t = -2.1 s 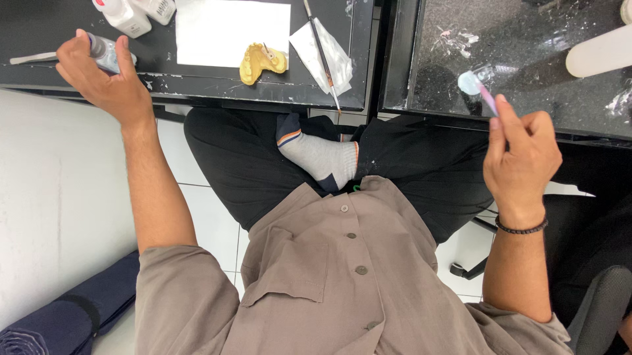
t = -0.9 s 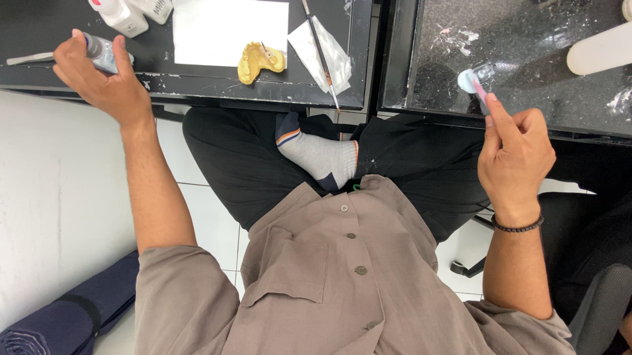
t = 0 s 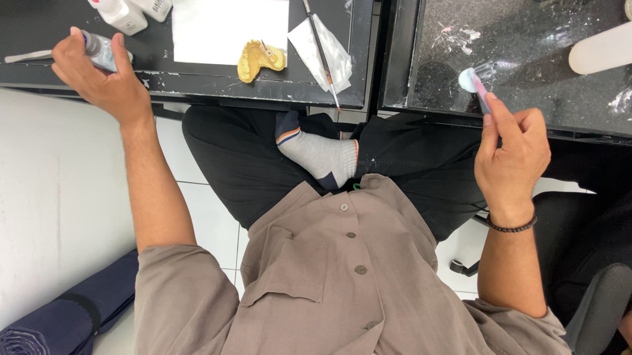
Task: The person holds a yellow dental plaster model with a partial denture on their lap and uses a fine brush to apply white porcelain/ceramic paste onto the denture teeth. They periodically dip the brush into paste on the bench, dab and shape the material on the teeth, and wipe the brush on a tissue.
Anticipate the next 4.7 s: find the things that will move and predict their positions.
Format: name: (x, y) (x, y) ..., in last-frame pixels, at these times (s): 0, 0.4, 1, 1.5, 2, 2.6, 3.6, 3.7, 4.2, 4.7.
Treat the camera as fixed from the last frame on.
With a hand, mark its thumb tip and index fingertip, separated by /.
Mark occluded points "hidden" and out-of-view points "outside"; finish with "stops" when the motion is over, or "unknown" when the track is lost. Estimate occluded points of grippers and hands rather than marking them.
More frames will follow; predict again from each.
fine black-handled brush: (318, 43) (318, 43) (318, 43) (318, 43) (318, 43) (321, 46) (436, 175) (434, 182) (435, 190) (435, 189)
purple plastic spatula: (487, 103) (491, 105) (497, 108) (477, 114) (363, 148) (288, 150) (351, 160) stops
left hand: outside (112, 3)/outside (110, 1)/outside (133, 44)/(50, 21) (368, 153)/(382, 146) (287, 155)/(304, 158) (348, 168)/(359, 164) (350, 170)/(361, 165) stops
right hand: (491, 120)/(489, 101) (492, 122)/(490, 105) (498, 120)/(498, 107) (477, 126)/(480, 120) (367, 153)/(374, 148) (313, 50)/(315, 23) (414, 168)/(421, 162) (412, 172)/(422, 167) (409, 176)/(420, 175) (407, 173)/(418, 173)

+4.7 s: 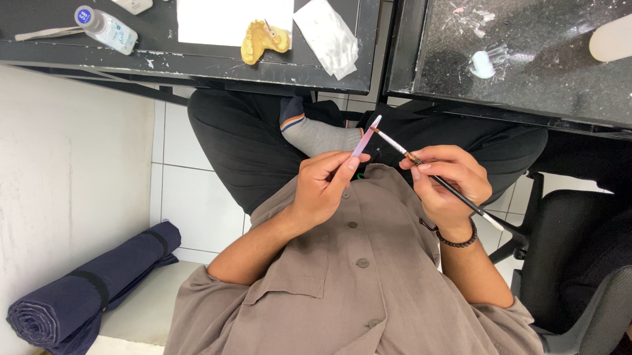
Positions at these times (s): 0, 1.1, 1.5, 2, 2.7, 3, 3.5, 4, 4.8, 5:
yellow dental plaster model: (262, 39) (262, 39) (262, 39) (262, 39) (262, 39) (262, 39) (265, 39) (344, 180) (355, 198) (356, 198)
fine black-handled brush: (439, 179) (438, 183) (441, 179) (462, 166) (482, 142) (484, 145) (476, 147) (453, 223) (432, 240) (433, 239)
purple plastic spatula: (357, 151) (360, 154) (360, 156) (360, 157) (330, 52) stops
left hand: (353, 161)/(365, 157) (356, 164)/(368, 159) (357, 165)/(369, 161) (355, 166)/(369, 162) (326, 72)/(323, 34) (322, 62)/(303, 18) (299, 41)/outside (337, 212)/(361, 142) (346, 230)/(376, 166) (346, 230)/(373, 166)
right hand: (412, 163)/(423, 162) (412, 166)/(424, 166) (415, 161)/(426, 162) (445, 155)/(458, 149) (482, 134)/(477, 139) (483, 140)/(479, 143) (476, 144)/(472, 144) (423, 213)/(436, 206) (405, 226)/(418, 219) (405, 225)/(416, 218)

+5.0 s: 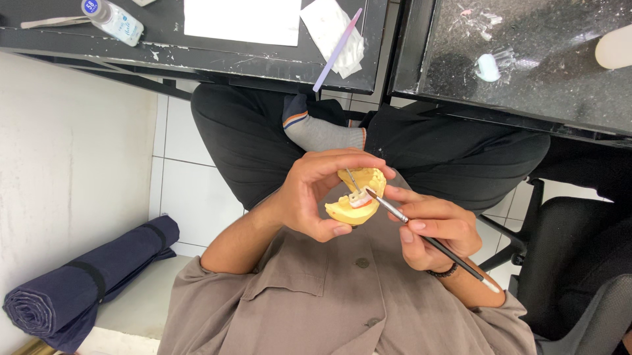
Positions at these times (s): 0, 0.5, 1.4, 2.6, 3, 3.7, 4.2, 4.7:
yellow dental plaster model: (357, 197) (358, 198) (320, 123) (267, 35) stops
fine black-handled brush: (433, 241) (440, 242) (535, 148) (513, 169) (512, 166) (463, 192) (485, 190) (451, 199)
purple plastic spatula: (338, 50) (338, 50) (338, 50) (335, 59) (323, 45) (388, 142) (387, 143) (384, 131)
left hand: (346, 229)/(375, 165) (348, 229)/(378, 165) (327, 147)/(320, 92) (331, 70)/(329, 41) (318, 58)/(323, 43) (371, 157)/(384, 132) (370, 159)/(383, 133) (361, 152)/(372, 125)
right hand: (405, 226)/(417, 219) (414, 226)/(423, 219) (515, 128)/(514, 135) (483, 148)/(490, 150) (479, 145)/(486, 148) (432, 157)/(449, 160) (460, 160)/(478, 160) (426, 167)/(443, 170)

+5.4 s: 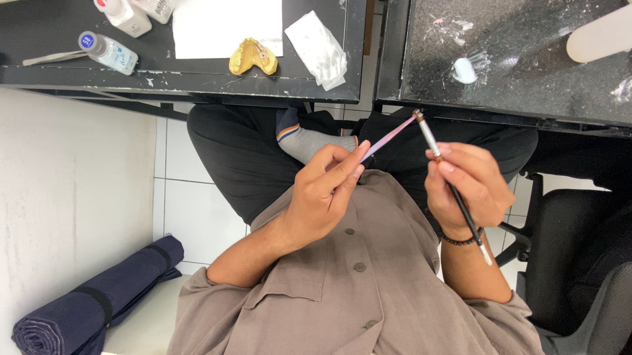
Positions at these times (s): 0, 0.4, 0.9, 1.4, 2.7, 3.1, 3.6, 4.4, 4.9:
yellow dental plaster model: (253, 56) (253, 56) (254, 54) (343, 183) (352, 197) (331, 172) (321, 165) (328, 171) (352, 193)
fine black-handled brush: (453, 187) (476, 177) (478, 182) (442, 223) (427, 238) (564, 106) (560, 96) (538, 133) (450, 243)
purple plastic spatula: (373, 149) (306, 75) stops
left hand: (360, 170)/(367, 146) (304, 89)/(303, 61) (285, 60)/(221, 16) (341, 211)/(362, 150) (341, 224)/(375, 167) (331, 203)/(341, 142) (322, 195)/(325, 137) (326, 197)/(338, 143) (352, 223)/(365, 161)
right hand: (431, 159)/(446, 163) (458, 143)/(469, 151) (461, 161)/(468, 153) (406, 210)/(419, 203) (396, 221)/(404, 215) (545, 87)/(543, 96) (530, 79)/(524, 92) (508, 101)/(509, 103) (405, 222)/(424, 219)

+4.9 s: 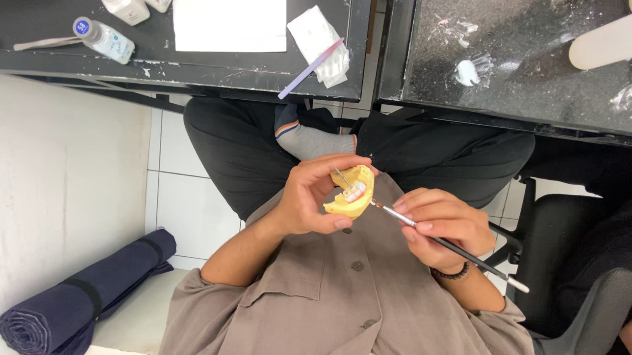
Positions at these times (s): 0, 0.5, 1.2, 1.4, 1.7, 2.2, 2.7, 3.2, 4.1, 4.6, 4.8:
yellow dental plaster model: (352, 192) (355, 205) (354, 206) (354, 206) (346, 197) (338, 183) (338, 182) (345, 184) (350, 190) (350, 190) (345, 188)
fine black-handled brush: (447, 246) (439, 244) (444, 247) (447, 248) (549, 163) (558, 108) (550, 110) (495, 205) (436, 239) (469, 230) (578, 153)
left hand: (349, 223)/(364, 161) (349, 235)/(375, 175) (347, 237)/(372, 175) (346, 237)/(373, 175) (346, 230)/(361, 165) (342, 216)/(347, 152) (342, 214)/(346, 151) (347, 214)/(354, 151) (352, 224)/(363, 159) (351, 223)/(361, 159) (345, 221)/(355, 159)
right hand: (403, 223)/(422, 220) (400, 224)/(416, 222) (400, 221)/(418, 221) (407, 224)/(423, 224) (522, 126)/(524, 136) (528, 83)/(524, 99) (510, 82)/(511, 95) (463, 175)/(468, 183) (386, 213)/(400, 210) (427, 207)/(437, 202) (562, 132)/(563, 129)

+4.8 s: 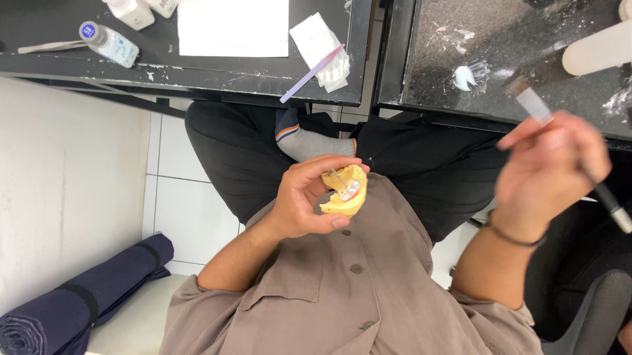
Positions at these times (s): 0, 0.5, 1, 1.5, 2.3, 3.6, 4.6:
yellow dental plaster model: (346, 190) (337, 185) (333, 183) (333, 183) (347, 187) (350, 190) (333, 180)
fine black-handled brush: (573, 156) (572, 125) (558, 109) (554, 101) (444, 221) (458, 217) outside
left hand: (345, 222)/(356, 162) (338, 215)/(347, 156) (335, 213)/(344, 155) (336, 212)/(344, 153) (352, 220)/(356, 156) (356, 225)/(362, 160) (336, 209)/(339, 150)
right hand: (557, 136)/(558, 132) (564, 102)/(547, 117) (540, 85)/(533, 100) (536, 79)/(529, 96) (401, 211)/(408, 203) (412, 206)/(416, 201) outside

